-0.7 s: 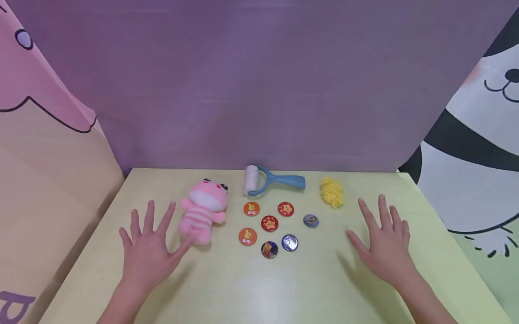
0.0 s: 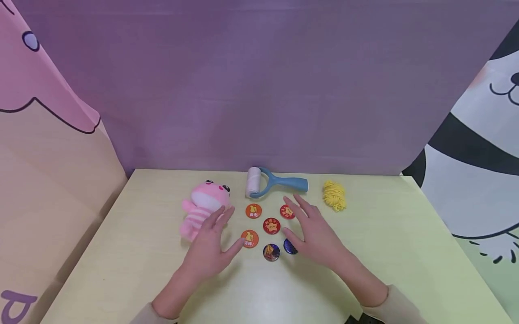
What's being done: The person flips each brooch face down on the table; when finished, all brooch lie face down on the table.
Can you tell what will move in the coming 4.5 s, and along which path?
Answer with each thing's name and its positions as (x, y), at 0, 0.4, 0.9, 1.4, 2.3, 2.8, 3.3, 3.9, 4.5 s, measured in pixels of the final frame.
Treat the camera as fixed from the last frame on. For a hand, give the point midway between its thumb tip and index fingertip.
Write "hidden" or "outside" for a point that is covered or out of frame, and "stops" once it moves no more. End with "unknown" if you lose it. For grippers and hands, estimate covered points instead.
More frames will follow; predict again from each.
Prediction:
orange round brooch: (250, 238) (250, 238) (250, 238) (250, 238) (251, 233) (252, 221) (253, 223) (253, 231) (250, 237)
left hand: (249, 221) (258, 227) (259, 231) (259, 234) (261, 229) (260, 218) (262, 222) (261, 229) (260, 237)
right hand: (293, 212) (273, 223) (268, 232) (265, 236) (265, 235) (266, 226) (267, 220) (266, 228) (263, 235)

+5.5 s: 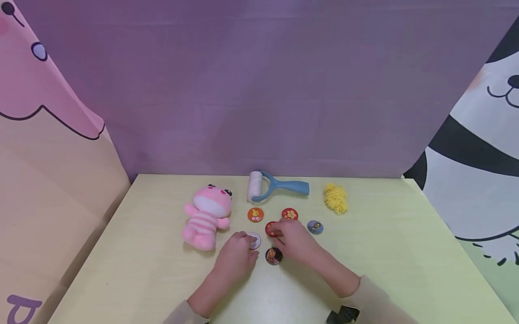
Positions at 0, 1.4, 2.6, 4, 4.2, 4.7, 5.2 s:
dark brooch with orange picture: (274, 256) (274, 253) (278, 245) (271, 258) (271, 258) (271, 260) hidden
left hand: (266, 244) (284, 252) (286, 243) (280, 257) (280, 258) (282, 251) (299, 246)
right hand: (281, 234) (290, 256) (292, 239) (283, 257) (283, 257) (292, 245) (310, 241)

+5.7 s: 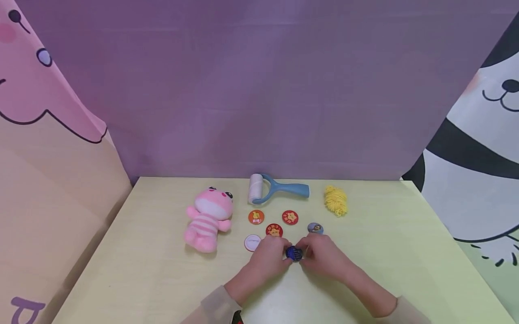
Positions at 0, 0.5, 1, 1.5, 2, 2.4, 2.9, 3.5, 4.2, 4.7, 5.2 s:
dark blue round brooch: (294, 253) (300, 248) (301, 244) (298, 244) (298, 244) (300, 245) (301, 251) (302, 255) stops
left hand: (301, 251) (303, 245) (307, 240) (306, 241) (307, 242) (308, 244) (309, 251) (309, 254) (308, 256) (315, 240) (322, 229)
right hand: (307, 251) (308, 247) (311, 239) (312, 240) (312, 240) (312, 240) (314, 249) (313, 253) (313, 254) (327, 234) (334, 226)

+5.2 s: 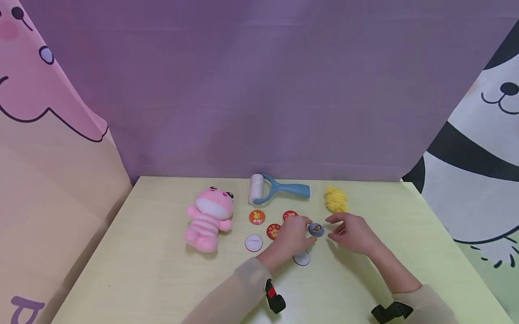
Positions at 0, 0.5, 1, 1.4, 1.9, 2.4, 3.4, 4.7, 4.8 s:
gray-blue picture brooch: (316, 229) (317, 229) (322, 232) (323, 228) (322, 225) (320, 228) (319, 237) (319, 244) (319, 244)
left hand: (323, 230) (322, 230) (327, 230) (327, 223) (327, 219) (326, 225) (325, 234) (326, 244) (324, 241)
right hand: (335, 227) (332, 230) (334, 232) (336, 227) (334, 219) (330, 222) (328, 236) (329, 245) (329, 245)

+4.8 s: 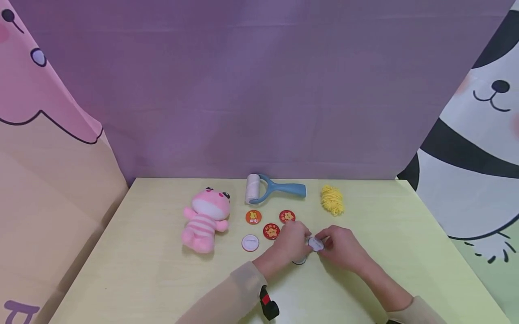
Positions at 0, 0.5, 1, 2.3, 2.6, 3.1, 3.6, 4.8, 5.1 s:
red star brooch: (287, 217) (287, 217) (287, 218) (295, 211) (301, 205) (307, 199) (308, 203) (303, 222) (302, 225)
left hand: (321, 239) (299, 213) (293, 213) (302, 209) (307, 203) (309, 196) (312, 198) (309, 221) (308, 224)
right hand: (325, 243) (322, 225) (306, 215) (308, 214) (314, 209) (320, 203) (320, 200) (313, 222) (310, 225)

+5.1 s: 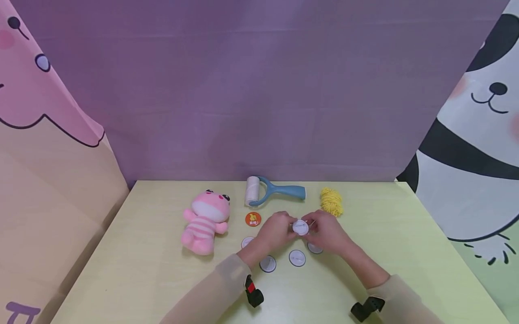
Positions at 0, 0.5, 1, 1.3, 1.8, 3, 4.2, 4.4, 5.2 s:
red star brooch: (273, 236) (273, 236) (273, 236) (273, 236) (273, 236) (273, 234) (282, 210) (280, 209) (282, 214)
left hand: (307, 226) (306, 229) (301, 224) (290, 218) (278, 224) (280, 232) (286, 207) stops
right hand: (310, 227) (309, 230) (310, 227) (303, 223) (290, 229) (286, 232) (295, 213) (295, 214) (295, 209)

